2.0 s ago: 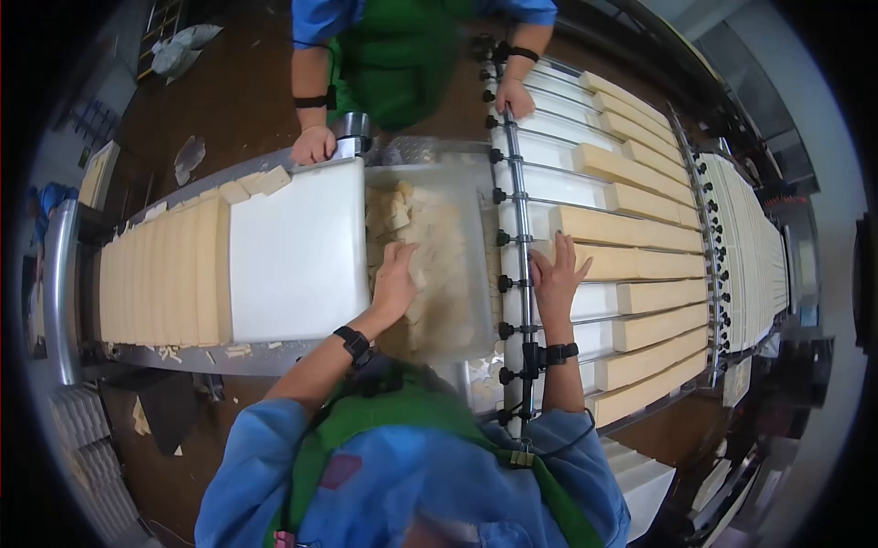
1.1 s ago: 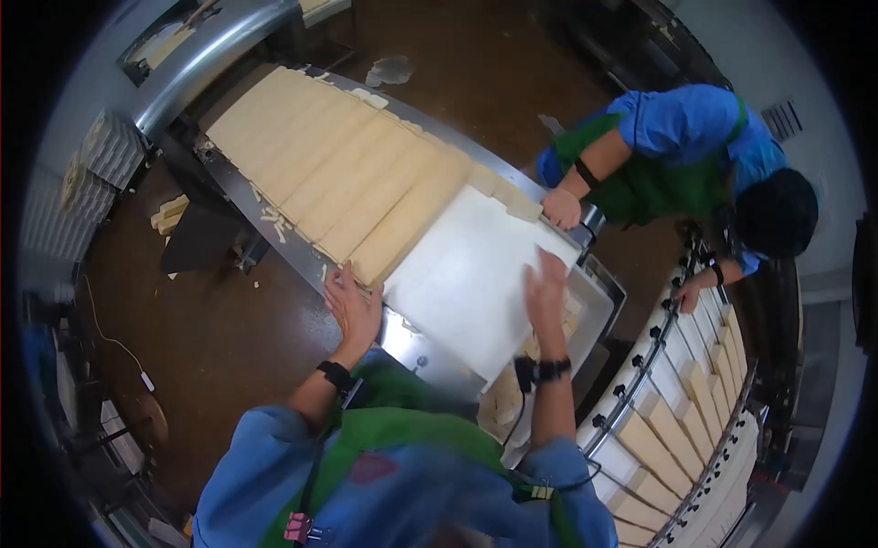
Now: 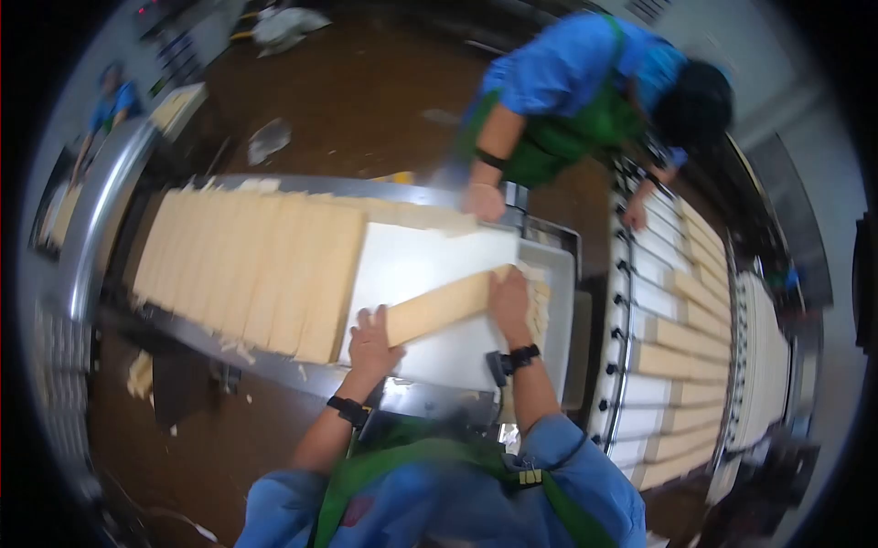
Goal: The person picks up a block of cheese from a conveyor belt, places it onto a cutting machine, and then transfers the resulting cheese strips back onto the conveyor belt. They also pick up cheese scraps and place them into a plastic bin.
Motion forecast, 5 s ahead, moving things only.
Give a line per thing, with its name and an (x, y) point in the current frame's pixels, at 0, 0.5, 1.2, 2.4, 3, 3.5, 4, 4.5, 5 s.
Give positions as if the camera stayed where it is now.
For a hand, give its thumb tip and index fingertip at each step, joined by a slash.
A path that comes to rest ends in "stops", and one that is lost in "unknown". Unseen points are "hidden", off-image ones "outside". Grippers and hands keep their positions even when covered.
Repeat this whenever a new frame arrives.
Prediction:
long pale cheese block: (439, 307) (597, 368) (658, 392) (674, 396) stops
long pale cheese block: (332, 284) (332, 284) (332, 284) (363, 295) (436, 307) (516, 337) (641, 430) (654, 427) (667, 423)
left hand: (403, 347)/(385, 310) (539, 382)/(555, 350) (648, 391)/(657, 371) (371, 360)/(332, 346) (411, 356)/(383, 319) (467, 369)/(461, 330) (632, 446)/(644, 419) (643, 431)/(657, 404) (596, 411)/(612, 383)
right hand: (491, 274)/(509, 268) (638, 361)/(650, 360) (663, 386)/(677, 383) (370, 236)/(372, 213) (475, 257)/(492, 250) (562, 321)/(581, 316) (675, 420)/(672, 422) (653, 416)/(671, 414) (625, 422)/(650, 410)

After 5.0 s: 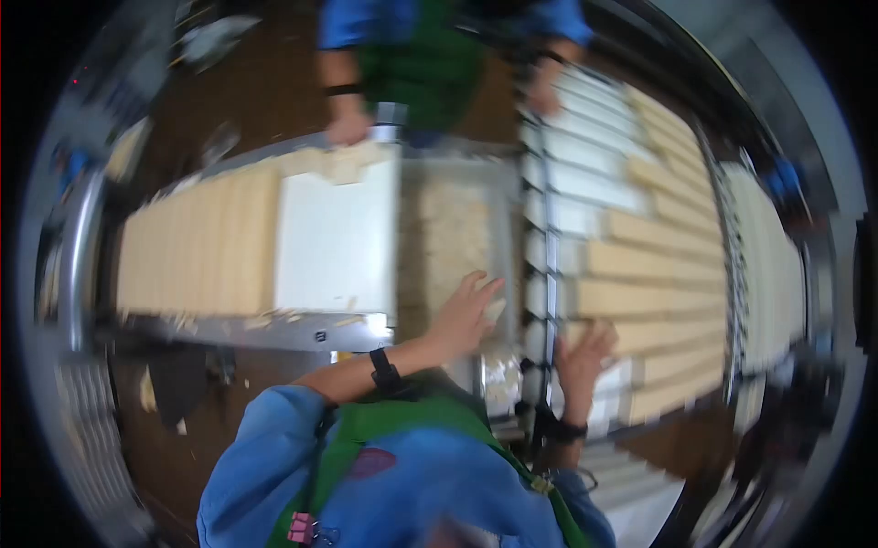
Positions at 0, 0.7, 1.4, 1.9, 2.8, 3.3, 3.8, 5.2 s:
long pale cheese block: (255, 240) (271, 242) (317, 236) (405, 278) (606, 394) (627, 406) stops
small cheese scrap: hidden hidden hidden hidden hidden (578, 368) (471, 325) hidden
left hand: (488, 321)/(500, 282) (267, 294)/(234, 289) (294, 290)/(266, 257) (346, 309)/(333, 271) (574, 399)/(590, 373) (540, 389)/(578, 371) (461, 345)/(474, 315) (413, 383)/(423, 368)
right hand: (563, 338)/(597, 319) (259, 187)/(263, 167) (346, 183)/(366, 174) (463, 257)/(495, 250) (627, 376)/(644, 378) (556, 397)/(570, 380) (555, 394)/(560, 386) (558, 391)/(558, 382)

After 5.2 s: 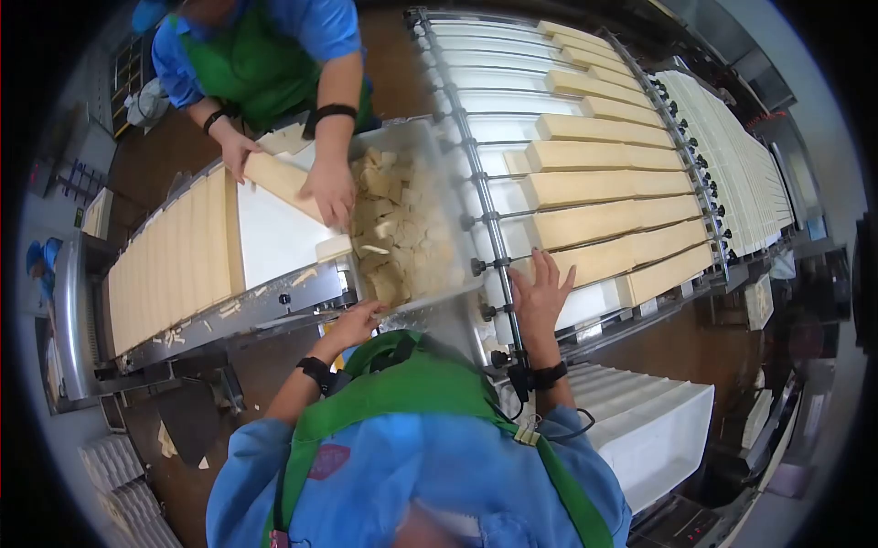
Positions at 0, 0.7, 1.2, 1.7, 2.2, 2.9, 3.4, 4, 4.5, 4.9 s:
long pale cheese block: (226, 233) (226, 233) (248, 225) (269, 224) (300, 214) (546, 295) (574, 310) (593, 305) (607, 294) (607, 294)
square cheese end piece: hidden hidden hidden hidden hidden hidden hidden (537, 314) (447, 260) hidden
left hand: (378, 322)/(384, 305) (312, 312)/(311, 293) (237, 274)/(209, 276) (244, 265)/(216, 263) (266, 259)/(239, 237) (477, 315)/(494, 261) (544, 335)/(546, 298) (542, 337)/(554, 293) (437, 268)/(445, 233) (259, 276)/(234, 268)
right hand: (516, 282)/(512, 270) (494, 288)/(516, 246) (230, 196)/(226, 179) (233, 170)/(238, 156) (297, 156)/(316, 143) (632, 294)/(642, 296) (629, 293)/(649, 290) (540, 330)/(568, 300) (527, 330)/(549, 298) (398, 254)/(399, 204)

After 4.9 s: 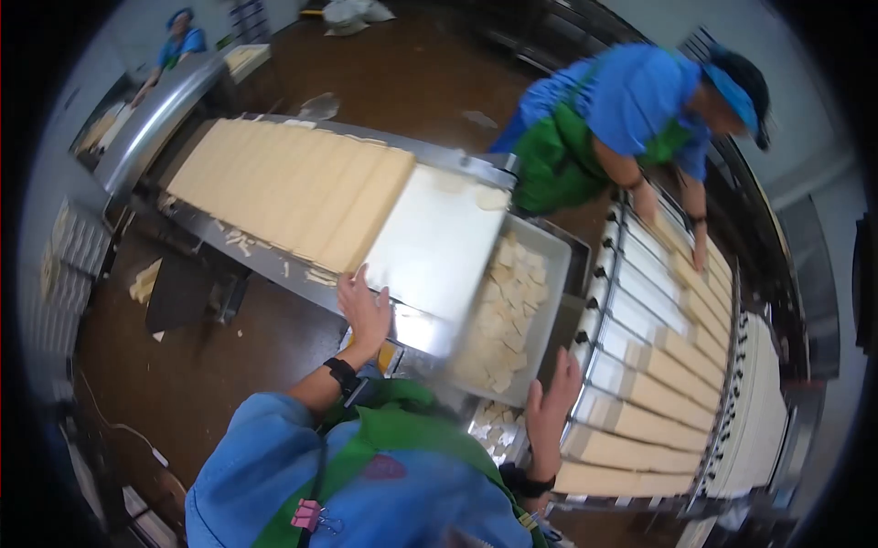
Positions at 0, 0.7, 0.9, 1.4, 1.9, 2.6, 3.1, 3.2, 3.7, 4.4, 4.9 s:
long pale cheese block: (370, 211) (371, 216) (378, 218) (443, 245) (565, 283) (640, 316) (653, 320) (656, 320) (660, 328) stops
small cheese end piece: hidden hidden hidden hidden hidden hidden (617, 288) (596, 292) hidden hidden hidden
left hand: (388, 292)/(373, 266) (356, 266)/(333, 237) (362, 267)/(339, 237) (402, 278)/(389, 234) (517, 287)/(533, 252) (640, 296)/(653, 283) (608, 285)/(627, 267) (586, 295)/(604, 277) (506, 322)/(519, 317) (444, 360)/(470, 325) (443, 358)/(479, 327)
right hand: (532, 383)/(563, 353) (387, 161)/(400, 150) (387, 161)/(399, 153) (483, 214)/(499, 212) (624, 282)/(638, 287) (652, 306)/(664, 319) (624, 294)/(644, 280) (621, 295)/(632, 278) stops

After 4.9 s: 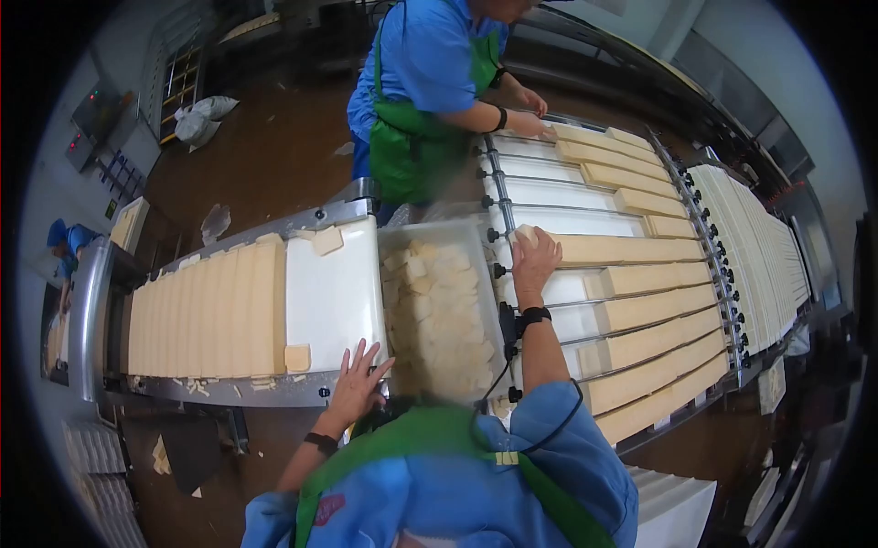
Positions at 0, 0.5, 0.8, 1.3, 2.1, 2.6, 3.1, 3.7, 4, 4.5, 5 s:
long pale cheese block: (246, 310) (246, 310) (246, 310) (246, 310) (246, 310) (246, 310) (289, 304) (308, 302) (336, 299) (393, 293) (544, 284)
left hand: (381, 402)/(391, 360) (379, 402)/(392, 376) (379, 401)/(392, 377) (379, 399)/(390, 377) (377, 398)/(386, 378) (292, 380)/(266, 376) (280, 358)/(248, 356) (291, 351)/(260, 344) (310, 350)/(277, 326) (354, 332)/(335, 300) (510, 299)/(517, 253)
right hand: (515, 245)/(518, 231) (513, 247)/(518, 232) (515, 247)/(518, 233) (516, 247)/(515, 233) (518, 249)/(516, 241) (505, 247)/(526, 223) (279, 258)/(276, 241) (290, 247)/(293, 233) (334, 234)/(345, 229) (434, 240)/(450, 240) (601, 264)/(605, 271)

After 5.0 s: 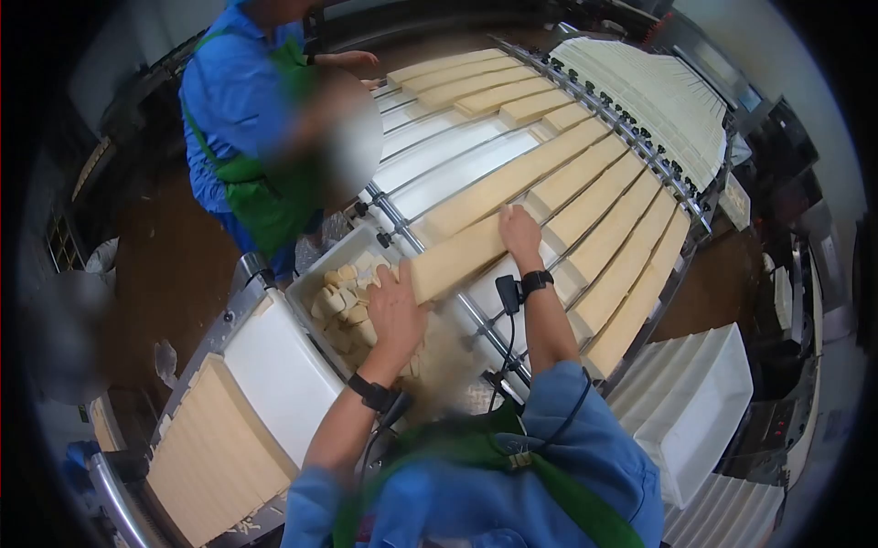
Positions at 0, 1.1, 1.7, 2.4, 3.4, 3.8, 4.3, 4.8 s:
long pale cheese block: (458, 258) (493, 238) (499, 236) (511, 228) stops
left hand: (428, 306)/(407, 258) (423, 281)/(438, 239) (398, 400)/(400, 384) (401, 432)/(398, 419) (403, 439)/(395, 424) (402, 439)/(395, 425) (402, 438)/(394, 422) (378, 452)/(366, 444)
right hand: (504, 205)/(513, 207) (441, 282)/(451, 246) (433, 282)/(431, 272) (432, 274)/(433, 263) (435, 279)/(426, 270) (435, 275)/(426, 265) (433, 279)/(426, 271) (440, 274)/(422, 246)

